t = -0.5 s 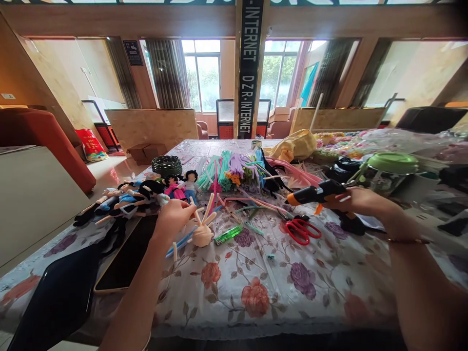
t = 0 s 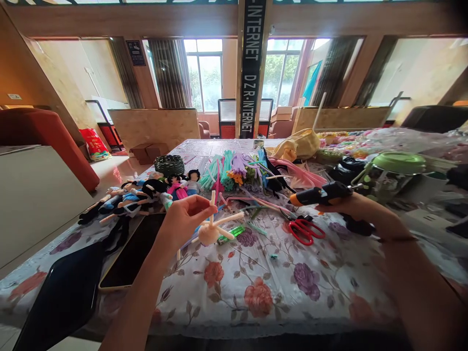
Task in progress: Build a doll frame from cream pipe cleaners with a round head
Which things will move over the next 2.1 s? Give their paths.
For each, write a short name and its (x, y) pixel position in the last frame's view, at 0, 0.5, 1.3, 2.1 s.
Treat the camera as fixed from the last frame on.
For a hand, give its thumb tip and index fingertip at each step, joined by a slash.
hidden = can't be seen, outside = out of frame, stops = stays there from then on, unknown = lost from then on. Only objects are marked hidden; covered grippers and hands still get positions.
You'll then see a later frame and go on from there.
cream pipe cleaner doll frame with round head: (210, 228) (233, 230) (247, 245) (250, 249)
black and orange hot glue gun: (329, 196) (326, 181) (313, 195) (314, 199)
left hand: (218, 208)/(213, 209) (244, 208)/(235, 205) (261, 222)/(250, 220) (265, 228)/(259, 223)
right hand: (320, 208)/(324, 205) (311, 195)/(308, 193) (298, 215)/(297, 212) (303, 220)/(304, 214)

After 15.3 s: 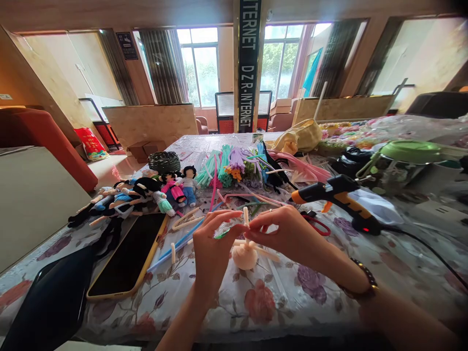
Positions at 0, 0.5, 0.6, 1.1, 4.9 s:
cream pipe cleaner doll frame with round head: (246, 249) (246, 250) (246, 250) (246, 251) (219, 255)
left hand: (242, 223)/(242, 217) (250, 229)/(249, 226) (250, 229)/(249, 228) (250, 231)/(248, 228) (225, 227)/(220, 224)

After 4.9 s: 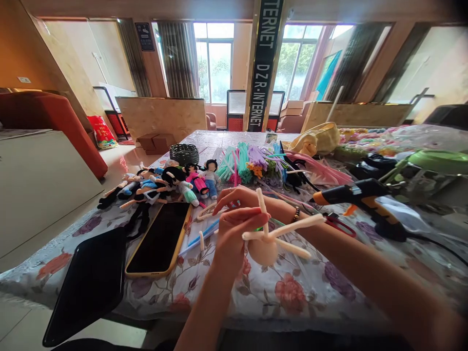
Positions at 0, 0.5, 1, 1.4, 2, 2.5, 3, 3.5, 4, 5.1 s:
cream pipe cleaner doll frame with round head: (264, 241) (263, 240) (264, 233) (270, 235) (286, 234) (287, 235) (287, 238) (286, 239) (288, 240) (289, 242)
short cream pipe cleaner piece: (202, 241) (230, 223) (260, 205) (285, 188) (294, 190) (297, 189) (292, 192) (289, 196) (298, 199) (299, 206)
left hand: (269, 215)/(262, 212) (265, 214)/(259, 211) (270, 209)/(264, 203) (282, 210)/(277, 208) (296, 207)/(288, 211) (298, 209)/(285, 203) (297, 212)/(274, 193) (297, 211)/(270, 191) (301, 214)/(277, 191) (301, 218)/(280, 193)

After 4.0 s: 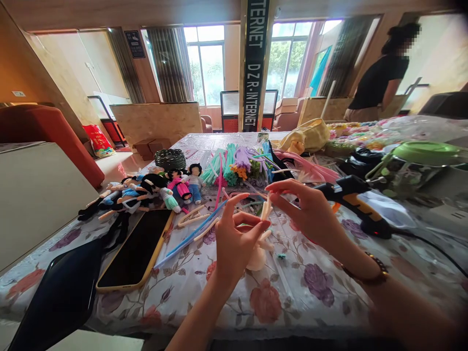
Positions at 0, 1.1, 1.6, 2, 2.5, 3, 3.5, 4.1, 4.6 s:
right hand: (270, 196)/(266, 194) (274, 198)/(274, 201) (273, 200)/(272, 202) (271, 201)/(268, 198) (271, 200)/(271, 200) stops

